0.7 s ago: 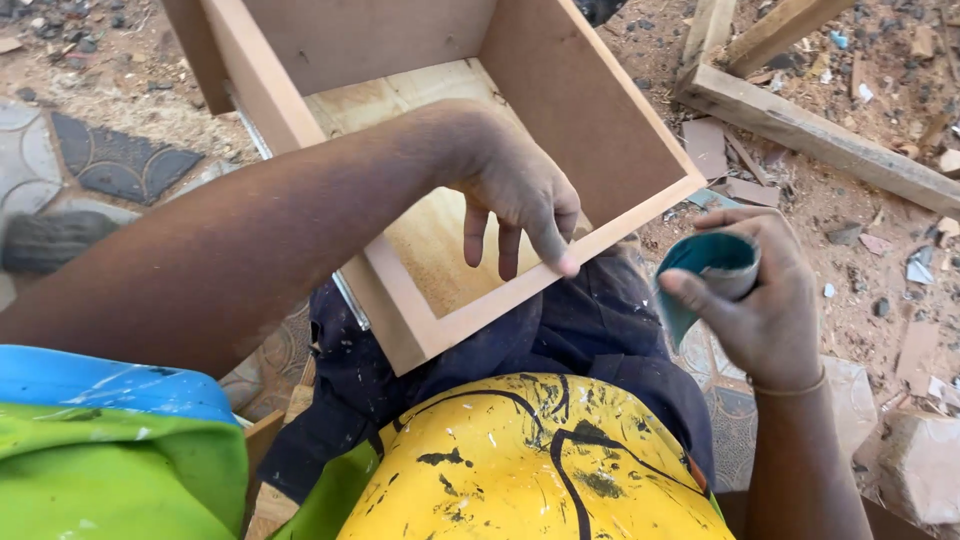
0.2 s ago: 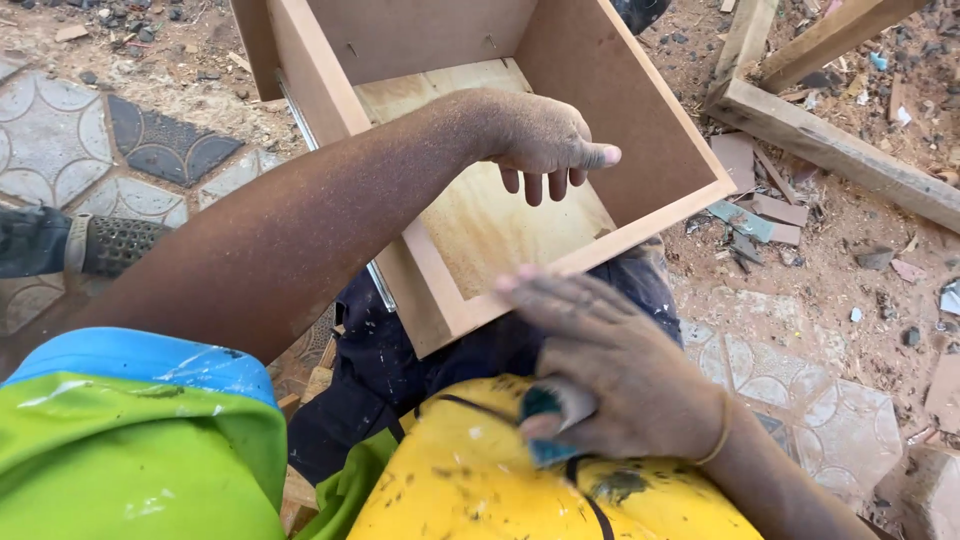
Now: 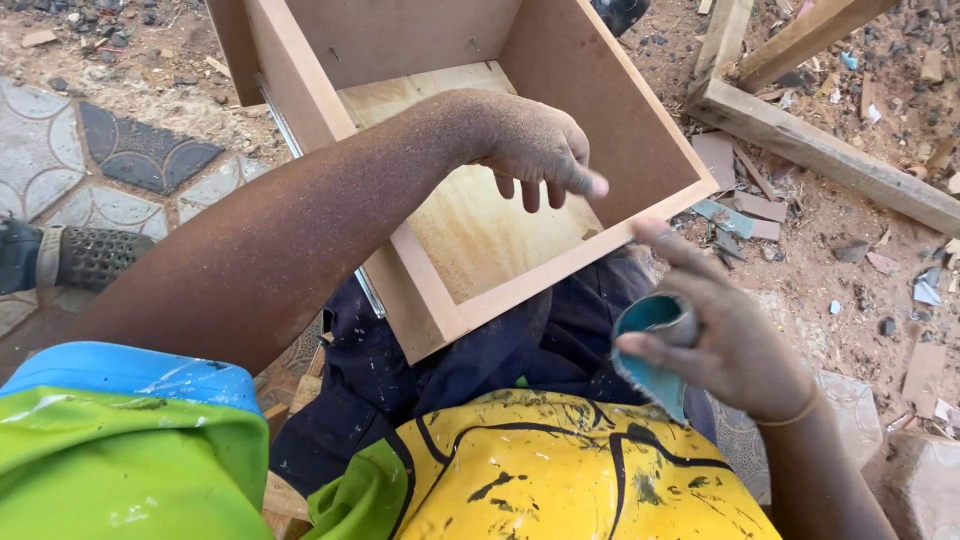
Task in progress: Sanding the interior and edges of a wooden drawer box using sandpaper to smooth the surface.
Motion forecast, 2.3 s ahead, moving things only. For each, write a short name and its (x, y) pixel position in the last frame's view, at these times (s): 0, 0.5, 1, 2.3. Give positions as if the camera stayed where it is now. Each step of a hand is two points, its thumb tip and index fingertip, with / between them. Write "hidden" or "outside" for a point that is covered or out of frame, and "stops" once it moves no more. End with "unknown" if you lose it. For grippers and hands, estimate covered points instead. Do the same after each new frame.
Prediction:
curled teal and grey sandpaper: (654, 342) (620, 288) (615, 246) (613, 280)
left hand: (600, 188)/(566, 191) (602, 186)/(555, 202) (554, 210)/(577, 233) (583, 244)/(604, 252)
right hand: (623, 350)/(651, 349) (575, 294)/(629, 247) (572, 265)/(616, 233) (571, 262)/(628, 249)

